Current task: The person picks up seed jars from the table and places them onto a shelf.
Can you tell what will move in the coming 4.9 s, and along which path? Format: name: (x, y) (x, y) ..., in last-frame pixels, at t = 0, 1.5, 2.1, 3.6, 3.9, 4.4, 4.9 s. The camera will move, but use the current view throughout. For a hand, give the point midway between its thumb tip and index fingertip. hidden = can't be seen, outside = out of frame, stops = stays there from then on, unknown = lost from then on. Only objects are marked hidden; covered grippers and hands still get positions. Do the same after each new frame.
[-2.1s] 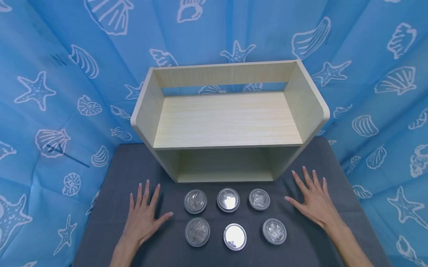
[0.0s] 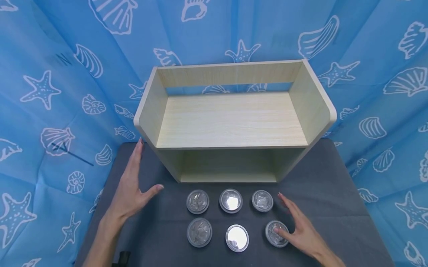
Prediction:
clear plastic seed jar with lid: (277, 233) (276, 232) (278, 224) (244, 183) (238, 173) (224, 155) (209, 139)
left hand: (157, 164) (151, 130) (149, 118) (146, 104) stops
right hand: (280, 212) (275, 232) (274, 224) (243, 182) (238, 173) (226, 155) (211, 136)

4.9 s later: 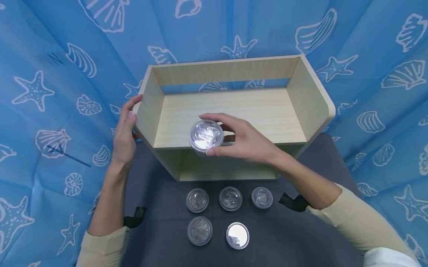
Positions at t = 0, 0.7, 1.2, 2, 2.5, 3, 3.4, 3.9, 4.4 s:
clear plastic seed jar with lid: (207, 138) (190, 120) (179, 115) (170, 118) stops
right hand: (208, 135) (192, 117) (180, 112) (172, 114) (171, 114) (186, 115) (202, 117) (224, 127) (243, 146)

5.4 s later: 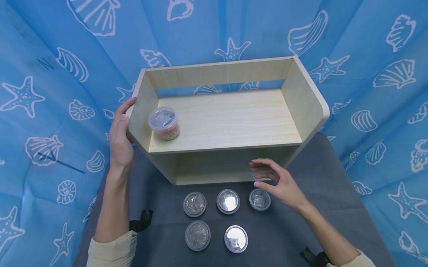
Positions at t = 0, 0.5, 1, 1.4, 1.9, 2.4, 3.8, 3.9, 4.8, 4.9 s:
clear plastic seed jar with lid: (259, 200) (259, 200) (259, 200) (259, 200) (259, 200) (259, 199) (254, 191) (253, 190) (249, 179) (248, 177)
right hand: (258, 173) (263, 182) (265, 190) (264, 195) (263, 198) (262, 198) (258, 189) (258, 188) (253, 177) (252, 176)

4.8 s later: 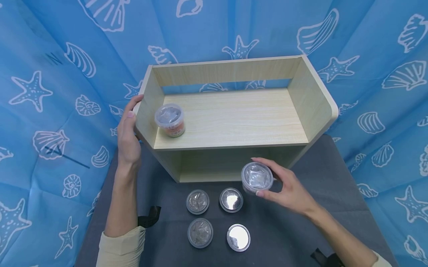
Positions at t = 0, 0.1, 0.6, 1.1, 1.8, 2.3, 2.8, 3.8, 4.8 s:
clear plastic seed jar with lid: (257, 178) (256, 177) (251, 169) (247, 150) (238, 126) (231, 117) (229, 114) stops
right hand: (259, 177) (258, 175) (254, 167) (250, 150) (241, 124) (234, 113) (232, 109) (231, 109) (254, 135)

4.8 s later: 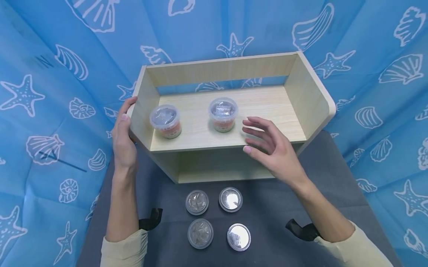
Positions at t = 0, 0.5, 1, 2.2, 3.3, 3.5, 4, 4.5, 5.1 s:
clear plastic seed jar with lid: (239, 237) (239, 237) (239, 237) (239, 237) (240, 238) (239, 238) (240, 236) (243, 228) (247, 218)
right hand: (251, 134) (251, 168) (248, 193) (243, 226) (239, 237) (239, 238) (240, 236) (242, 227) (247, 216)

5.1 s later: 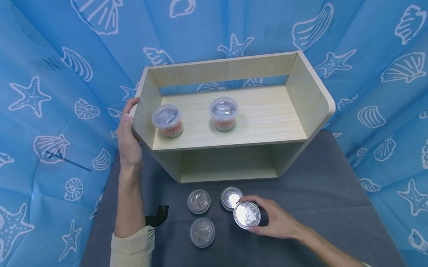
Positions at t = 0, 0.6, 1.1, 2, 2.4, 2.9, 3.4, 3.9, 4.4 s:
clear plastic seed jar with lid: (247, 215) (255, 203) (262, 188) (271, 154) (272, 139) (273, 119) (269, 112) stops
right hand: (248, 215) (257, 202) (265, 187) (276, 152) (278, 134) (279, 113) (277, 105) (276, 103) (280, 103)

